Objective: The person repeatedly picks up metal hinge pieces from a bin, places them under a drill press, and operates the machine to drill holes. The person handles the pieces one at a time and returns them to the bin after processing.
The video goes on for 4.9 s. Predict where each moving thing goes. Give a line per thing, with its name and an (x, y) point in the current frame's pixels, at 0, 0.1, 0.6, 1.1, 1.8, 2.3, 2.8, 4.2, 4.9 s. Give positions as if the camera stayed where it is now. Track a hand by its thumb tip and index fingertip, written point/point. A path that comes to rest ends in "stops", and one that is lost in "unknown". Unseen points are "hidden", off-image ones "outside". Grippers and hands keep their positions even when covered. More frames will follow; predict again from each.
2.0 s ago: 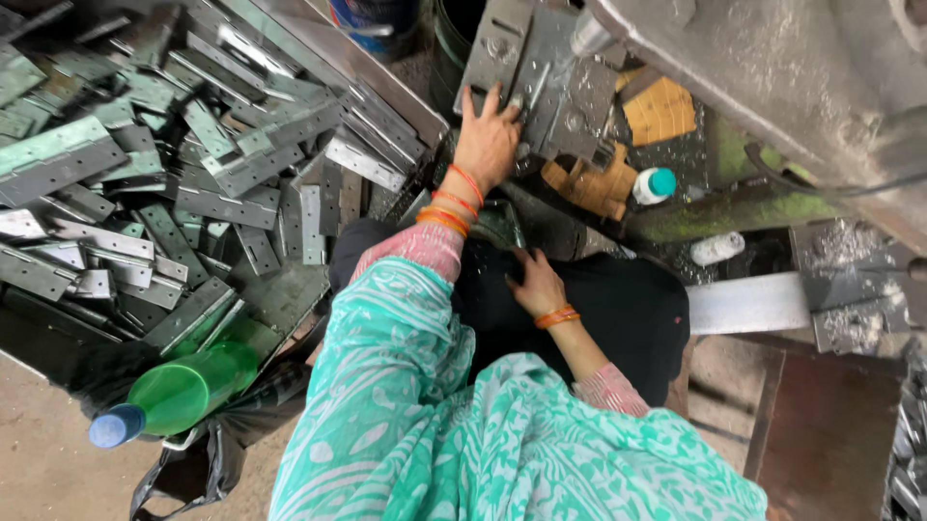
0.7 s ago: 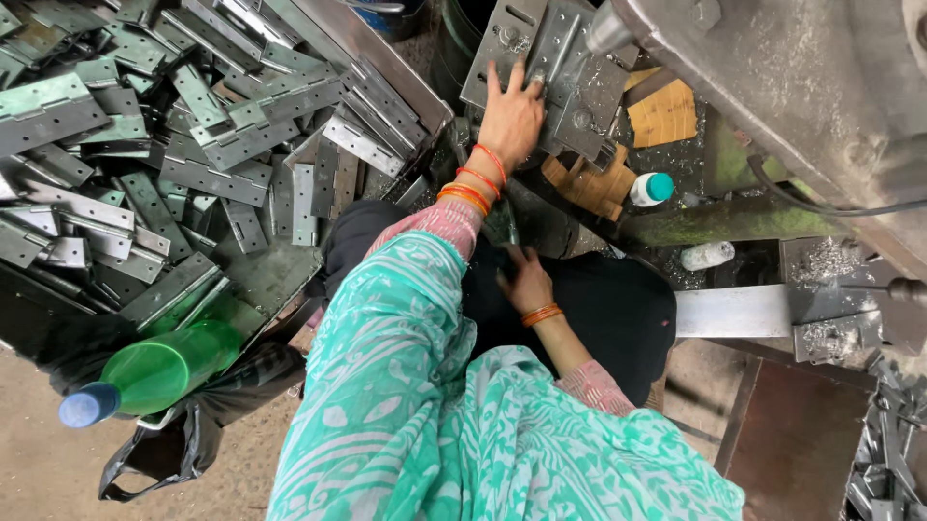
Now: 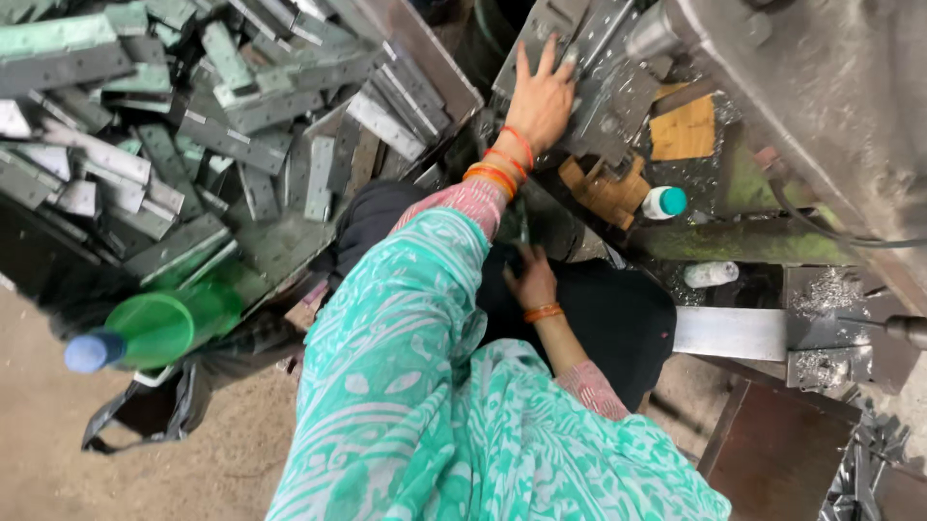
steel hinge: (605, 43) (598, 46) (587, 46) (587, 46) (587, 46) hidden hidden hidden hidden
steel hinge: (355, 156) (355, 156) (343, 159) (309, 146) (566, 102) (570, 78) (585, 62) (587, 55) (591, 47)
drill press lever with black knob: (519, 255) (513, 259) (522, 230) (520, 229) (536, 229) (530, 227) (516, 253) stops
left hand: (574, 105)/(562, 90) (560, 106)/(556, 85) (343, 188)/(323, 166) (315, 170)/(282, 149) (543, 156)/(543, 141) (534, 143)/(543, 134) (546, 131)/(553, 115) (561, 113)/(556, 98) (570, 93)/(557, 83)
right hand: (504, 273)/(513, 248) (502, 271)/(511, 242) (512, 237)/(521, 214) (512, 237)/(521, 216) (526, 237)/(532, 214) (522, 239)/(530, 215) (500, 267)/(508, 239) (501, 266)/(514, 237) (498, 273)/(508, 245)

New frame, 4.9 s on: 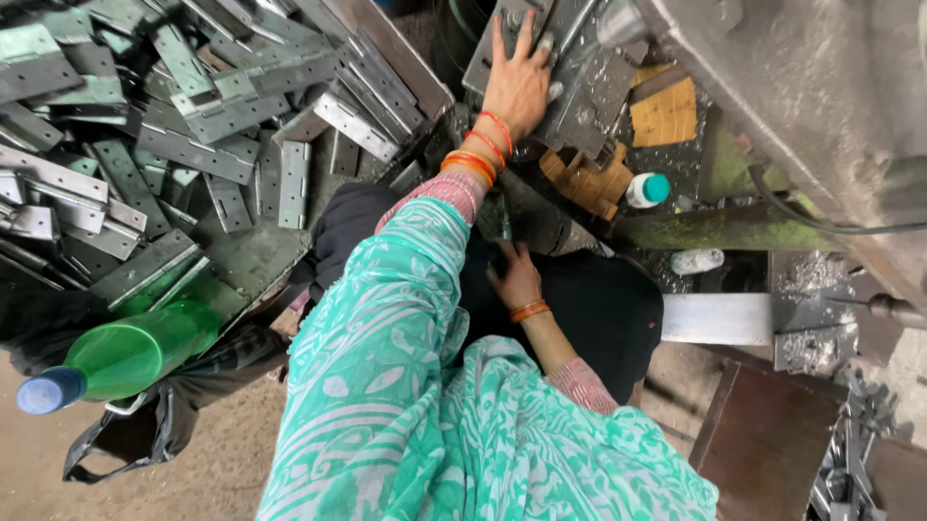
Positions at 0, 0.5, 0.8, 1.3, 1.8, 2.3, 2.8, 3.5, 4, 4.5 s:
steel hinge: (574, 35) (557, 83) (551, 103) (577, 129) (552, 119) (562, 83) (562, 74) (560, 59) (561, 60) (568, 38)
drill press lever with black knob: (501, 252) (522, 231) (526, 230) (549, 249) (549, 249) (535, 236) (524, 236) (524, 223) (509, 255) (502, 256)
left hand: (554, 84)/(541, 74) (525, 144)/(516, 139) (516, 154)/(521, 134) (544, 104)/(545, 89) (535, 114)/(531, 85) (529, 132)/(530, 114) (529, 117)/(525, 110) (531, 116)/(526, 110) (529, 113)/(527, 103) (540, 96)/(536, 88)
right hand: (490, 270)/(498, 241) (513, 244)/(518, 218) (514, 242)/(522, 215) (581, 176)/(600, 155) (543, 169)/(548, 147) (526, 247)/(539, 211) (514, 252)/(529, 218) (520, 240)/(531, 211) (497, 268)/(508, 235) (493, 267)/(510, 236)

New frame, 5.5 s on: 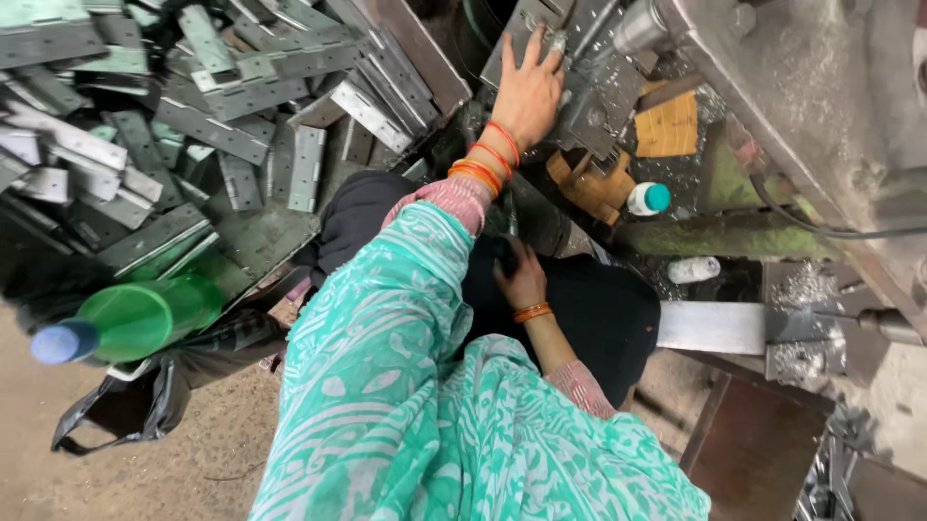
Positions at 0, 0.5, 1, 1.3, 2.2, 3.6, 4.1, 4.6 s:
steel hinge: (307, 168) (307, 168) (293, 168) (296, 168) (341, 119) (566, 74) (565, 59) (572, 61)
drill press lever with black knob: (507, 255) (524, 230) (519, 229) (518, 228) (524, 231) (502, 246) (511, 242) (518, 231)
left hand: (562, 89)/(559, 71) (327, 177)/(302, 159) (310, 195)/(297, 165) (318, 201)/(311, 175) (346, 141)/(319, 111) (547, 139)/(549, 116) (542, 112)/(537, 106) (544, 108)/(541, 106)
right hand: (497, 266)/(508, 239) (513, 237)/(522, 213) (511, 236)/(518, 211) (511, 235)/(519, 211) (515, 239)/(522, 219) (489, 263)/(498, 233) (498, 259)/(513, 230) (511, 248)/(526, 219)

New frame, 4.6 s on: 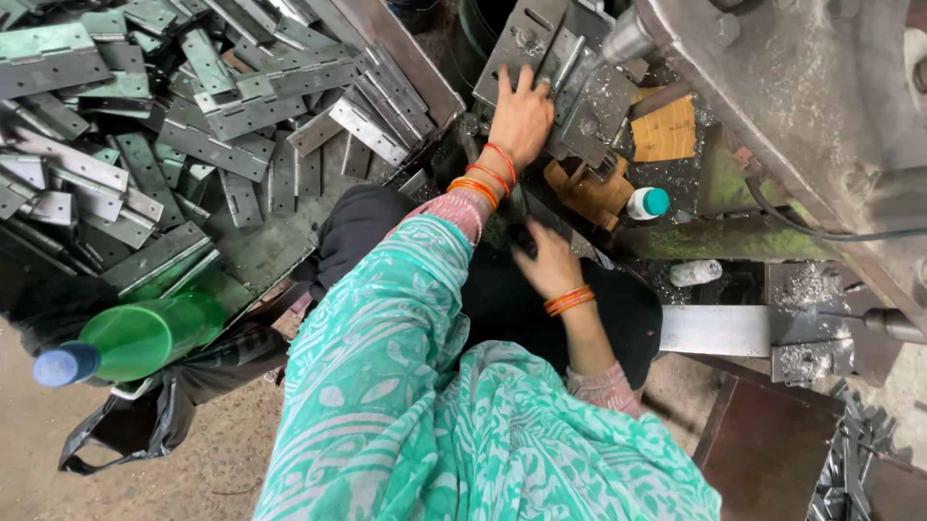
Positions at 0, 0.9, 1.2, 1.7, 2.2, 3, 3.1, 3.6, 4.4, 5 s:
steel hinge: (566, 69) (577, 54) (581, 54) (563, 72) (570, 113) (597, 135) (568, 131) (548, 125) (558, 119) (560, 95)
drill press lever with black knob: (521, 237) (523, 233) (503, 269) (523, 228) (540, 227) (558, 264) (558, 264) (543, 243) (529, 242) (522, 239)
left hand: (542, 115)/(538, 114) (553, 100)/(538, 100) (555, 97)/(543, 93) (531, 130)/(524, 126) (538, 148)/(541, 136) (541, 100)/(549, 69) (546, 99)/(549, 60) (514, 161)/(522, 146) (524, 157)/(532, 139) (530, 132)/(531, 114)
right hand: (515, 254)/(529, 225) (520, 251)/(531, 224) (489, 278)/(503, 253) (516, 239)/(523, 218) (520, 235)/(535, 211) (610, 178)/(625, 167) (568, 184)/(576, 168) (533, 233)/(544, 205) (517, 260)/(531, 232) (506, 264)/(516, 235)

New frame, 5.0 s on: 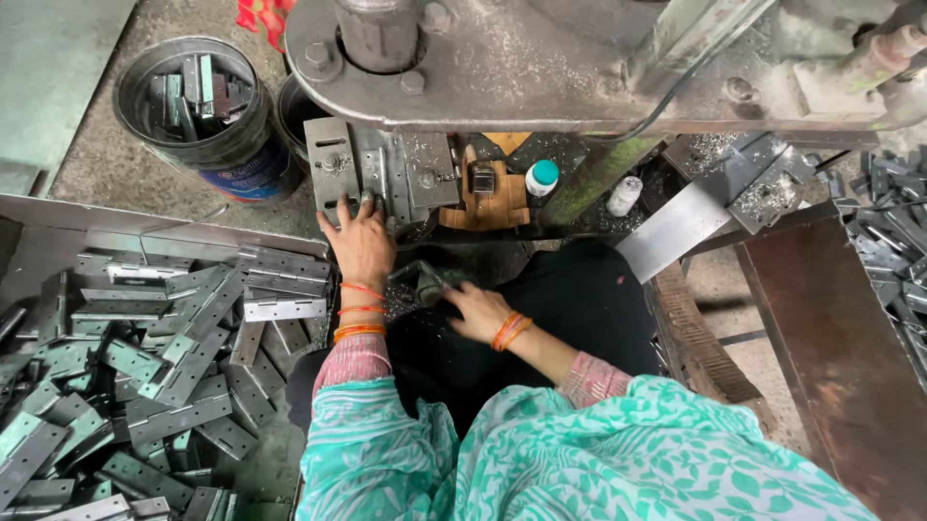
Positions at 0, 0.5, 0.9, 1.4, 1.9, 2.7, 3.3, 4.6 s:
steel hinge: (384, 181) (377, 175) (377, 176) (384, 185) (388, 169) (385, 167) (385, 161) (378, 137)
drill press lever with black knob: (448, 297) (449, 307) (433, 292) (453, 315) (464, 318) (458, 324) (452, 308) (460, 318)
left hand: (386, 222)/(377, 208) (386, 212)/(372, 205) (381, 224)/(374, 214) (392, 226)/(383, 216) (394, 215)/(386, 205) (390, 205)/(387, 202) (394, 200)/(391, 193) (385, 194)/(380, 184)

